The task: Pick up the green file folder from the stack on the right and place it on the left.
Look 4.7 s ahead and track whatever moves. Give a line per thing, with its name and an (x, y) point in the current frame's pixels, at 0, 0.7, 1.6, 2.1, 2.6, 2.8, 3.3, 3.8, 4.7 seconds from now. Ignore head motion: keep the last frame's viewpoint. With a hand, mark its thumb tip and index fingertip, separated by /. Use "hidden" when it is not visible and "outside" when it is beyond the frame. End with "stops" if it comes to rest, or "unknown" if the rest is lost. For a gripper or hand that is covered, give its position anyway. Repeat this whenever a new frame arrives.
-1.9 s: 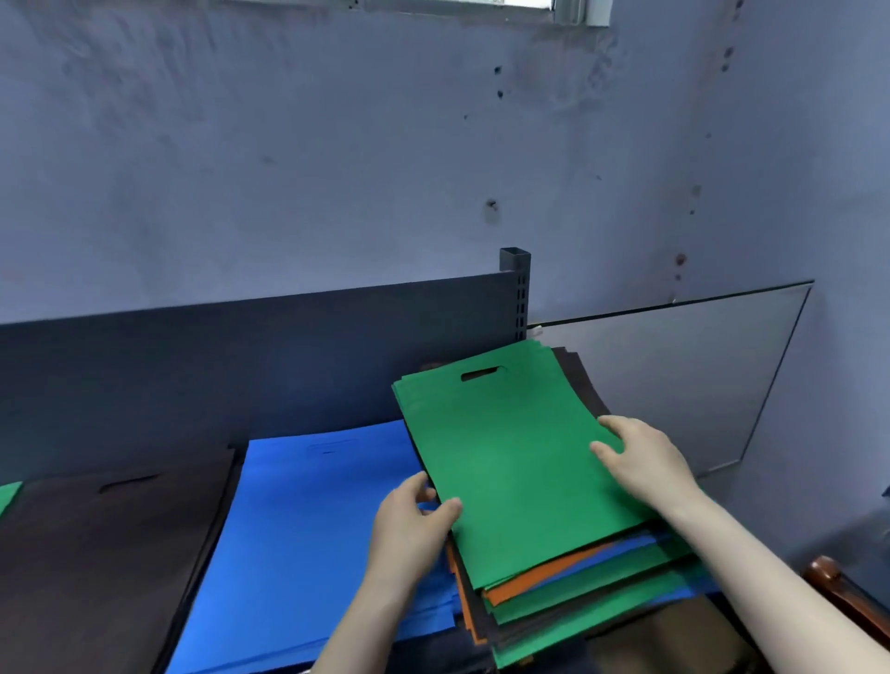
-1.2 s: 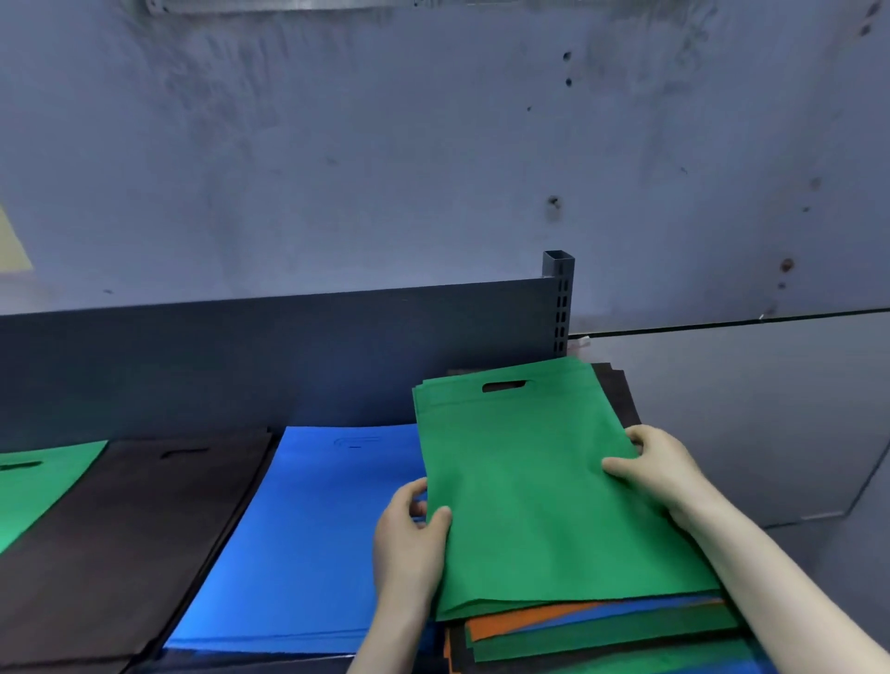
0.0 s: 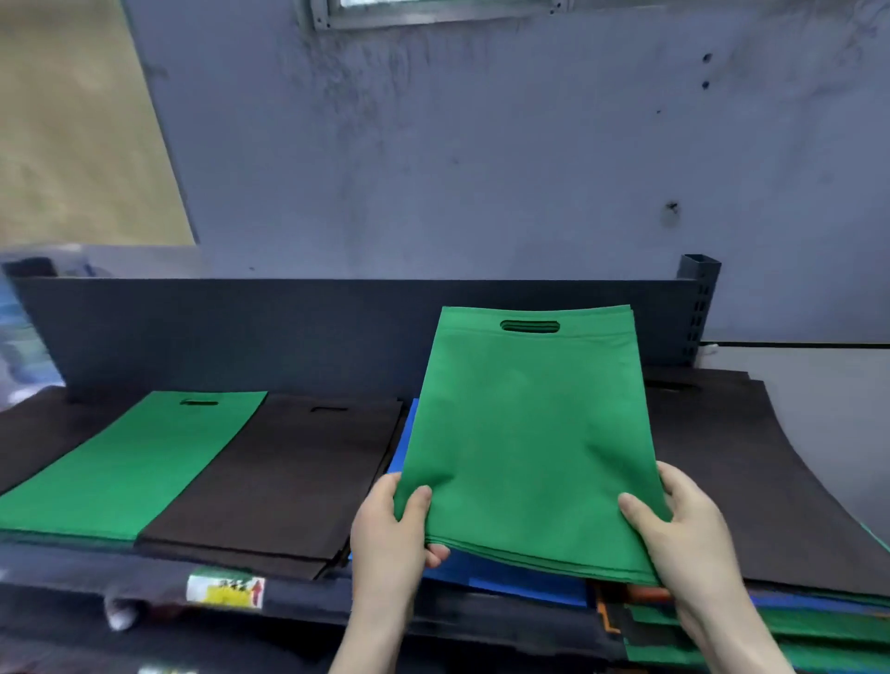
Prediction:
bunch of green bag-style folders: (531, 438) (323, 465) (164, 480) (198, 458) (228, 472) (232, 485) (236, 483) (238, 484) (211, 432)
left hand: (420, 487)/(428, 484) (37, 568)/(40, 538) outside outside outside outside/(15, 466) (3, 484)/(9, 473) (13, 484)/(19, 468) (171, 466)/(203, 425)
right hand: (619, 503)/(620, 466) (280, 540)/(289, 499) (98, 505)/(92, 472) (137, 466)/(136, 435) (135, 481)/(161, 452) (150, 486)/(183, 467) (150, 488)/(178, 466) (156, 489)/(160, 494) (229, 506)/(281, 462)

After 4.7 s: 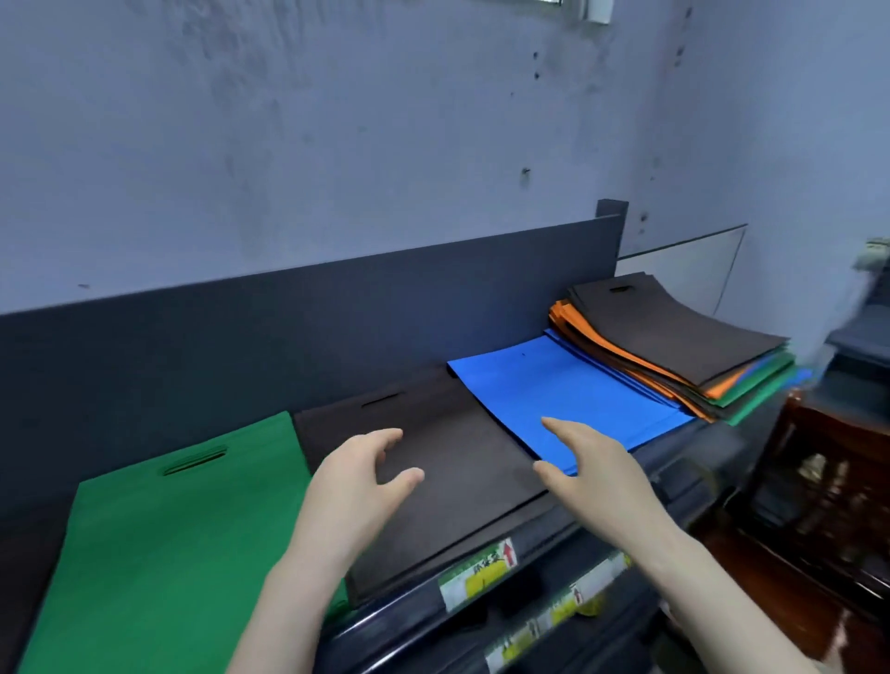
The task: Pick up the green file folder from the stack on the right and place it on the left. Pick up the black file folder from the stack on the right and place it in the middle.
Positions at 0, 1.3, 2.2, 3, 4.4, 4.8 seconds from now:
bunch of black bag-style folders: (667, 329) (667, 329) (667, 329) (679, 335) (654, 309) (636, 324)
left hand: (419, 468)/(402, 422) (656, 349)/(647, 331) (629, 325)/(612, 310) (628, 334)/(622, 331) (636, 347)/(632, 338) (611, 368)/(619, 349)
right hand: (533, 455)/(540, 404) (739, 336)/(731, 305) (707, 313)/(696, 291) (701, 329)/(700, 327) (700, 313)/(702, 298) (680, 326)/(680, 311)

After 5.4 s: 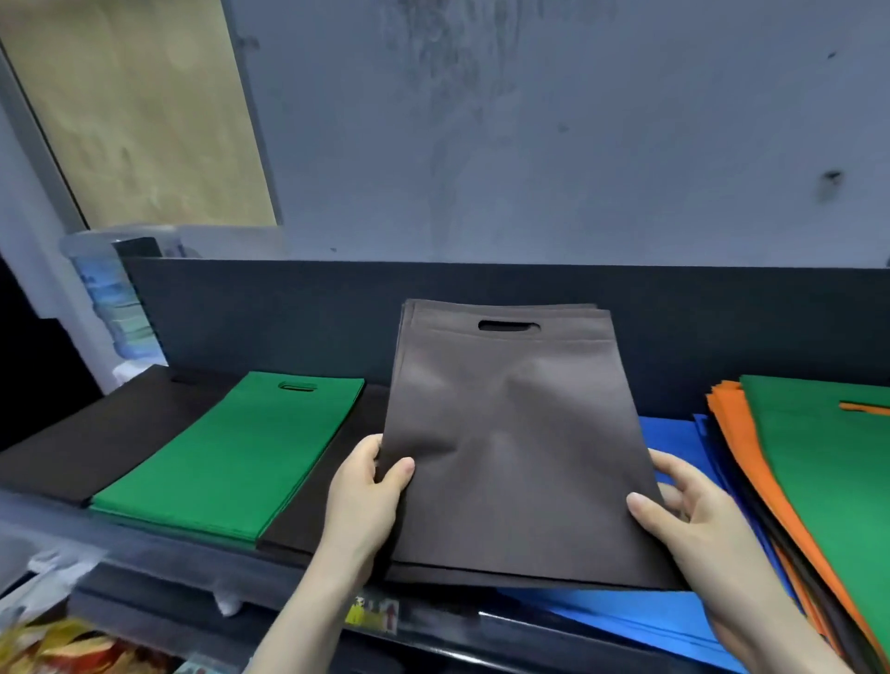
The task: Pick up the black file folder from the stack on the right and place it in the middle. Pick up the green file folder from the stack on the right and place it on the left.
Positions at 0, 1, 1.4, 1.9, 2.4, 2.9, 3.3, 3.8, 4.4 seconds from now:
bunch of black bag-style folders: (515, 445) (401, 476) (402, 480) (422, 470) stops
green bag-style folder: (841, 479) (841, 479) (841, 479) (841, 479) (841, 479) (841, 479) (839, 537) (833, 514) (700, 449)
left hand: (406, 465)/(416, 444) (311, 478)/(314, 453) (318, 482)/(319, 452) (417, 448)/(426, 426) (653, 449)/(662, 425) (822, 484)/(809, 450) (830, 489)/(789, 450) (823, 485)/(846, 456) (643, 459)/(645, 441)
right hand: (628, 501)/(617, 458) (467, 525)/(481, 526) (473, 526)/(483, 533) (557, 496)/(574, 453) (855, 529)/(860, 476) outside outside outside outside

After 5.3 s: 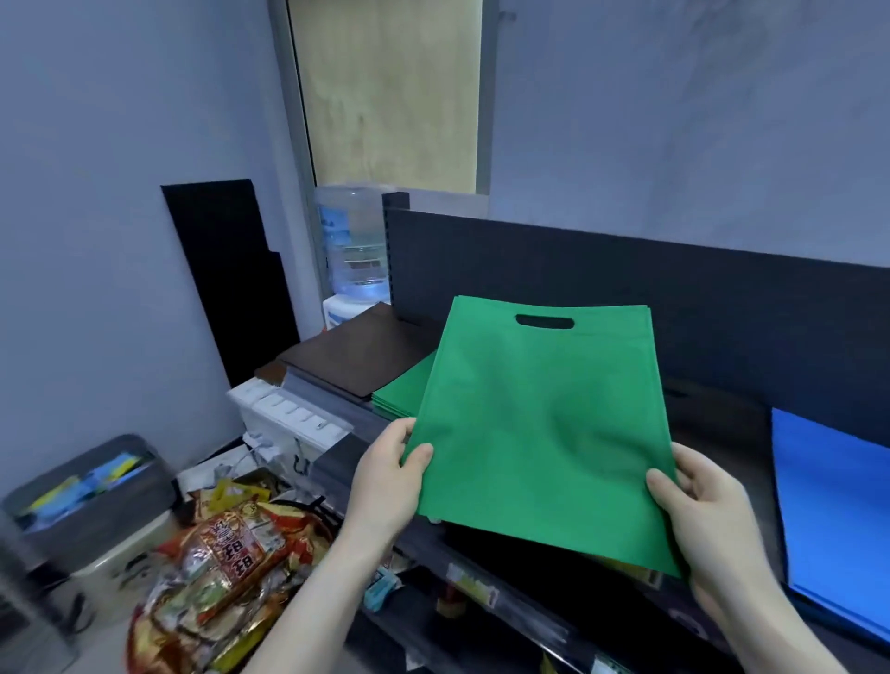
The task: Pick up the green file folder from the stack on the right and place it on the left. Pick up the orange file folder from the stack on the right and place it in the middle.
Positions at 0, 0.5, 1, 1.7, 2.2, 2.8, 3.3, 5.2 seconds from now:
green bag-style folder: (545, 424) (492, 408) (494, 381) (492, 409) (499, 407) (499, 380) stops
left hand: (426, 441)/(426, 418) (391, 403)/(403, 394) (403, 341)/(418, 340) (419, 368)/(417, 364) (417, 369)/(412, 366) (519, 381)/(538, 352) (840, 536)/(875, 499) outside
right hand: (647, 474)/(634, 438) (561, 441)/(552, 413) (536, 400)/(531, 372) (526, 412)/(541, 406) (529, 411)/(541, 418) (611, 428)/(650, 402) outside outside

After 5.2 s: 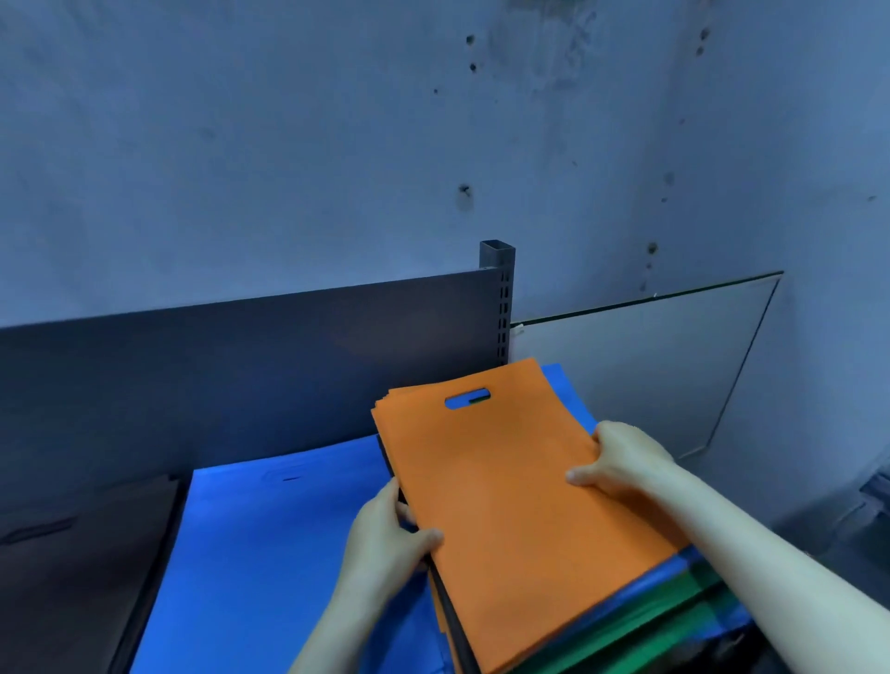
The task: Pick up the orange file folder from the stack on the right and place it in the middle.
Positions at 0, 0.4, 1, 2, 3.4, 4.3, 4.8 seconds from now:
bunch of orange bag-style folders: (515, 500) (521, 499) (513, 488) (442, 443) outside (10, 670) outside
bunch of blue bag-style folders: (570, 396) (570, 396) (570, 396) (570, 396) (570, 396) (570, 396) (548, 469)
left hand: (437, 541)/(432, 502) (447, 495)/(447, 497) (435, 485)/(445, 473) (344, 515)/(352, 539) unknown
right hand: (566, 473)/(594, 457) (559, 473)/(591, 461) (577, 454)/(586, 451) (540, 454)/(535, 441) outside (321, 631)/(302, 620) (481, 590)/(509, 576)

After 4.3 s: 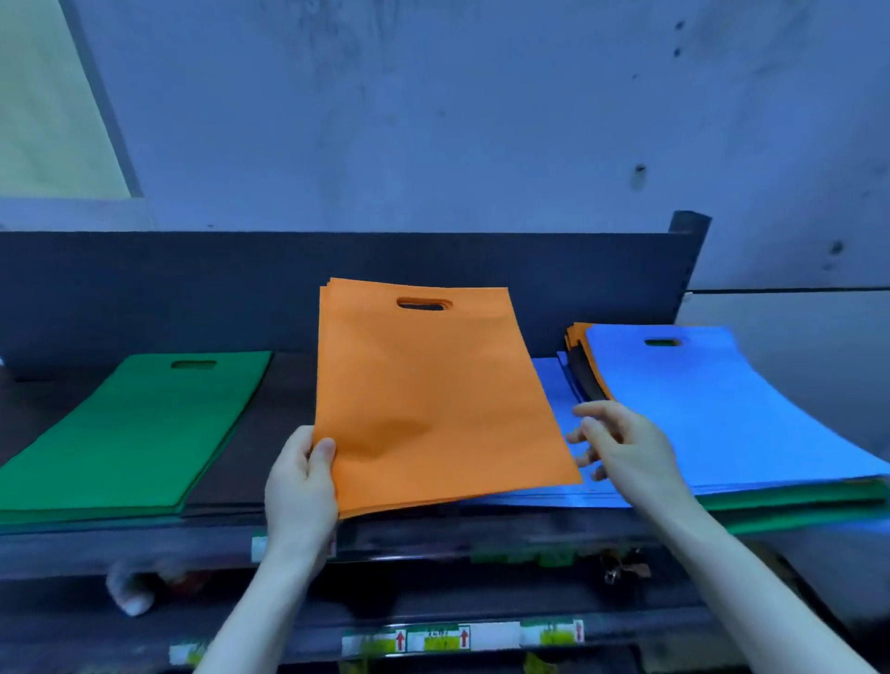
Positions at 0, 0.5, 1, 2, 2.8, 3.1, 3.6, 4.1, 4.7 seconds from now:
bunch of orange bag-style folders: (424, 396) (458, 408) (459, 419) (472, 439) (477, 441) (420, 410) (295, 429) (210, 443) (212, 437)
bunch of blue bag-style folders: (709, 410) (718, 402) (717, 402) (714, 398) (712, 399) (651, 326) (544, 418) (520, 432) (536, 425)
left hand: (322, 436)/(339, 455) (371, 414)/(394, 427) (374, 431)/(383, 435) (380, 443)/(400, 460) (397, 457)/(413, 457) (346, 430)/(361, 414) (194, 458)/(211, 437) (99, 474)/(119, 458) (100, 468)/(123, 452)
right hand: (586, 422)/(572, 415) (669, 453)/(700, 441) (673, 437)/(682, 436) (695, 438)/(674, 420) (747, 453)/(702, 416) (723, 380)/(687, 334) (504, 454)/(479, 432) (459, 481)/(427, 445) (494, 474)/(455, 429)

